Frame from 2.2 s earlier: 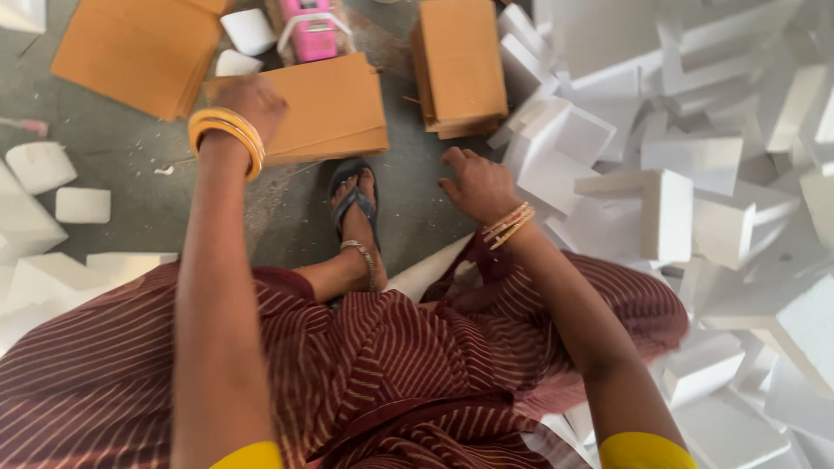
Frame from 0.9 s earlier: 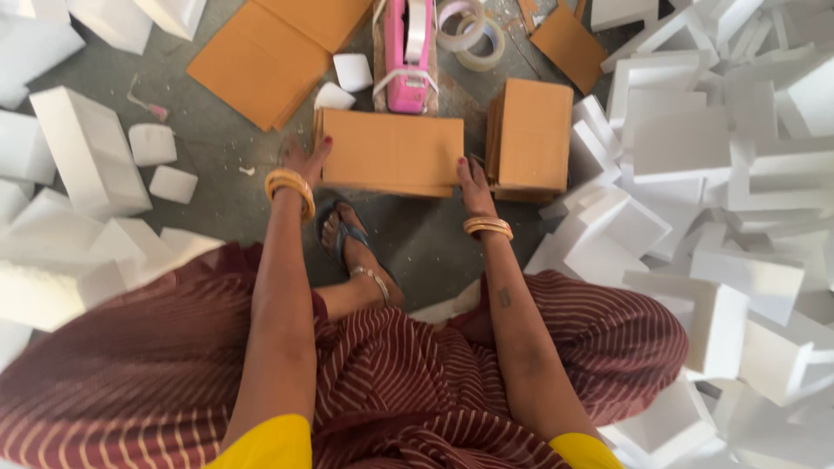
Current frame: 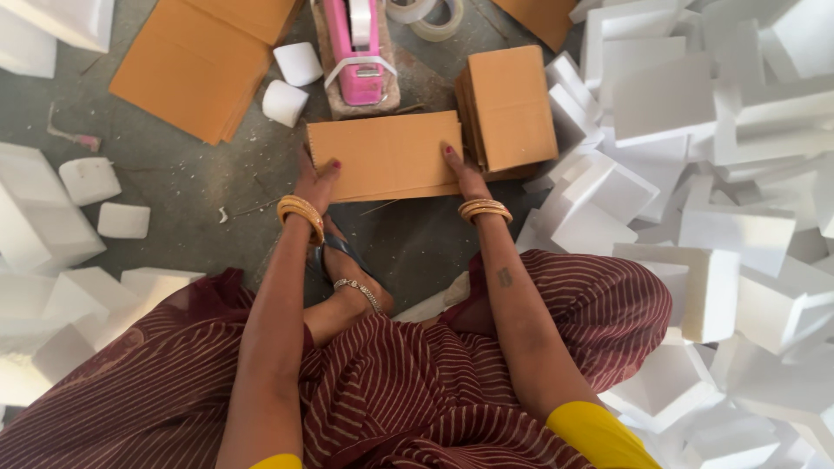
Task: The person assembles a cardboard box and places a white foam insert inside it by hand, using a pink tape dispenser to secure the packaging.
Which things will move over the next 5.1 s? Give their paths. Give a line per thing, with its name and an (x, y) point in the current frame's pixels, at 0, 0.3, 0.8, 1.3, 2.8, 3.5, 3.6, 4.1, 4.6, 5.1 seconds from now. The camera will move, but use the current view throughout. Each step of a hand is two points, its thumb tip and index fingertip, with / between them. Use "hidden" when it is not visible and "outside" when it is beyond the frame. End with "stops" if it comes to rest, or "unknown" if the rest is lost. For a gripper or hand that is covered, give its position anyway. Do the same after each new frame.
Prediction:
stack of long cardboard sheets: (386, 156) (393, 155) (395, 155) (393, 153) (366, 178) (393, 173) stops
L-shaped white foam insert: (593, 202) (593, 202) (593, 202) (619, 174) (419, 146) (401, 163) (392, 161) (377, 161) (372, 158) (377, 137)
creased cardboard liner: (512, 107) (512, 107) (559, 98) (556, 93) stops
left hand: (338, 164)/(306, 142) (341, 165)/(301, 138) (342, 167)/(310, 127) (339, 165)/(308, 125) (343, 141)/(333, 134) (384, 151)/(359, 135) (372, 152)/(352, 136) (346, 175)/(320, 143) (342, 178)/(318, 146) (351, 189)/(331, 167)
right hand: (449, 149)/(450, 151) (446, 167)/(470, 172) (608, 188)/(577, 162) (660, 151)/(678, 120) (452, 146)/(454, 152) (436, 157)/(449, 155) (432, 158)/(456, 145) (424, 167)/(438, 135) (419, 169)/(440, 133) (421, 174)/(443, 147)

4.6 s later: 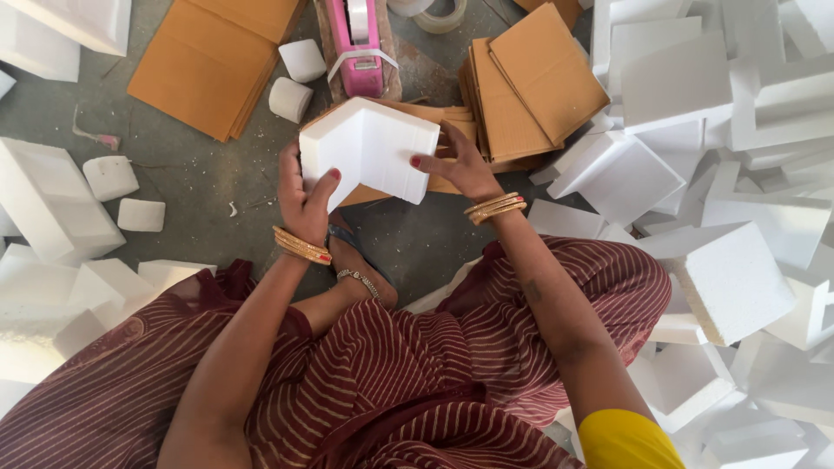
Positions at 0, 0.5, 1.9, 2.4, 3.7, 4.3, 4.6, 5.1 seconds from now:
L-shaped white foam insert: (367, 150) (372, 129) (378, 148) (384, 132) (371, 137) (367, 137) (357, 159) (355, 118)
creased cardboard liner: (549, 74) (549, 74) (549, 74) (549, 74) (545, 48) (492, 50) (365, 149) (374, 154)
left hand: (336, 170)/(312, 139) (350, 182)/(330, 161) (366, 123)/(346, 85) (380, 96)/(368, 52) (369, 101)/(346, 62) (368, 99)/(354, 74) (367, 105)/(363, 64) (368, 117)/(366, 74)
right hand: (415, 160)/(438, 123) (417, 164)/(438, 137) (661, 269)/(696, 245) (528, 119)/(559, 49) (512, 81)/(574, 27) (465, 80)/(531, 2) (377, 183)/(413, 86) (393, 159)/(416, 108)

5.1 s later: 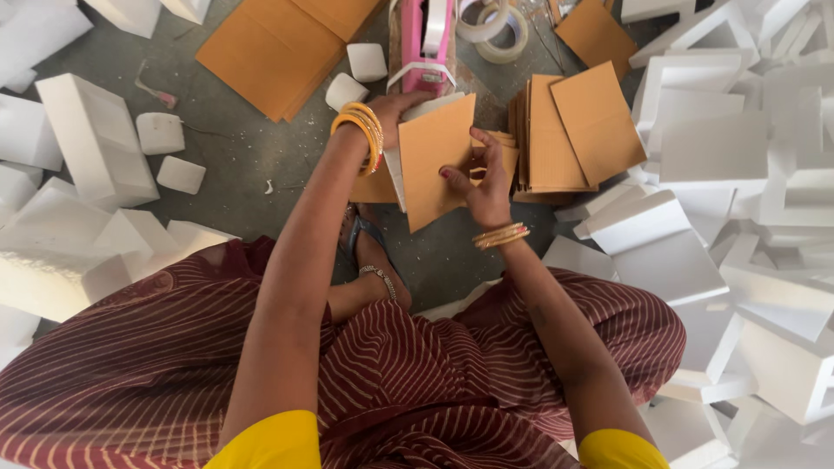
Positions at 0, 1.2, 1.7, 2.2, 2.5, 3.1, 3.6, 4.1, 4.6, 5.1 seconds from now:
L-shaped white foam insert: (414, 130) (436, 120) (424, 119) (423, 106) (432, 118) (425, 97) (424, 93) (426, 115) stops
left hand: (425, 133)/(431, 95) (424, 145)/(415, 107) (420, 150)/(382, 112) (423, 138)/(397, 110) (420, 141)/(398, 103) (406, 142)/(388, 120) (405, 141)/(390, 120) (408, 146)/(386, 123) stops
right hand: (441, 173)/(472, 133) (432, 146)/(444, 109) (432, 143)/(445, 115) (433, 137)/(443, 112) (435, 140)/(446, 125) (434, 140)/(452, 114) (432, 140)/(451, 114) (434, 144)/(449, 121) (440, 138)/(451, 115) (482, 125)/(487, 127)

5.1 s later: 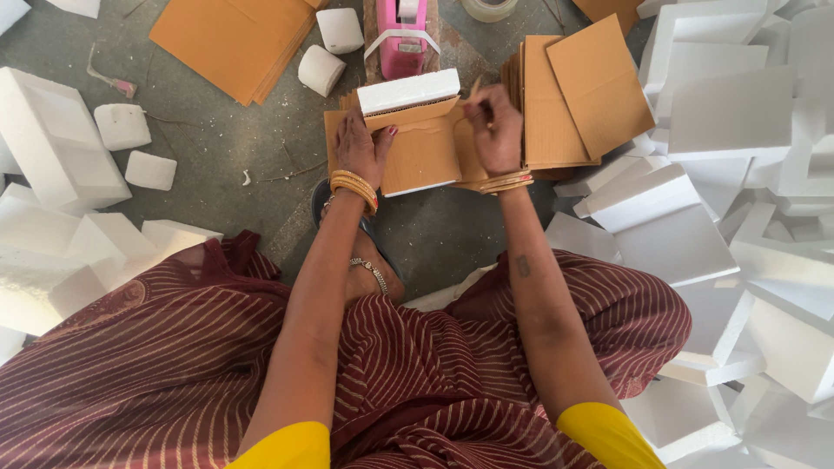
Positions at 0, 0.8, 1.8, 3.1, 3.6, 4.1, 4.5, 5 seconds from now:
L-shaped white foam insert: (409, 94) (410, 93) (422, 85) stops
left hand: (393, 130)/(363, 103) (393, 130)/(364, 100) (394, 111)/(394, 71) (398, 113)/(396, 67) (397, 113)/(397, 68) (391, 112)/(395, 67) (388, 113)/(389, 69) (393, 115)/(387, 72)
right hand: (471, 101)/(477, 104) (425, 122)/(438, 79) (420, 118)/(440, 81) (438, 128)/(450, 87) (430, 117)/(454, 42) (423, 108)/(441, 67) stops

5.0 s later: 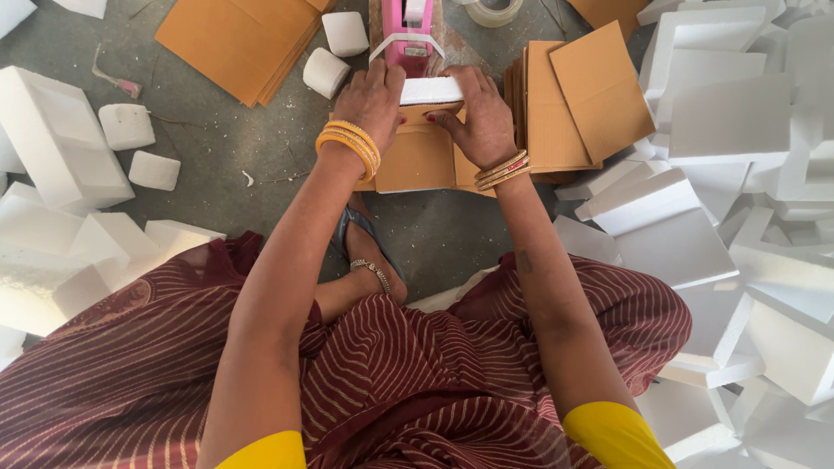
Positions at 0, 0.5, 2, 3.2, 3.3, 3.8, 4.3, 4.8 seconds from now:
L-shaped white foam insert: (426, 91) (426, 90) (413, 95) (417, 90) (418, 103) (418, 109) (420, 108) (425, 107)
creased cardboard liner: (417, 147) (418, 147) (403, 147) (403, 147) (403, 154) (405, 155) stops
right hand: (427, 115)/(447, 73) (428, 116)/(451, 78) (425, 18)/(427, 35) (410, 124)/(434, 97) (415, 131)/(435, 102) (427, 57)/(442, 30) (422, 73)/(436, 38) (415, 68)/(418, 37)

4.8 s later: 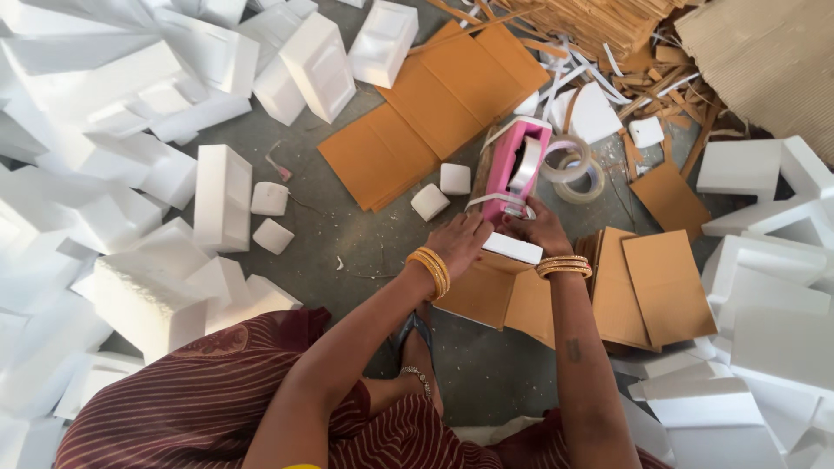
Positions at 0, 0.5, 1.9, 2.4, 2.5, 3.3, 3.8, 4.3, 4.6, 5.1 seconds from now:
L-shaped white foam insert: (509, 249) (509, 250) (503, 268) (503, 273) (504, 269) (507, 269) (493, 251) (482, 225) (485, 249) (497, 276)
creased cardboard liner: (482, 287) (480, 286) (475, 296) (476, 300) (477, 297) (480, 296) (481, 288) (470, 244) (472, 272) (490, 307)
left hand: (477, 254)/(486, 227) (476, 259)/(486, 230) (476, 268)/(486, 244) (476, 266)/(487, 247) (478, 268)/(487, 247) (481, 269)/(488, 246) (471, 261)/(466, 231) (445, 250)/(424, 241) (468, 294)/(454, 278) (469, 349)/(449, 338)
right hand: (507, 218)/(513, 196) (506, 216)/(511, 197) (498, 238)/(497, 228) (496, 249)/(496, 220) (496, 249)/(494, 225) (496, 245)/(489, 236) (523, 234)/(522, 220) (539, 285)/(532, 253) (509, 311)/(545, 269) (516, 293)/(516, 260)

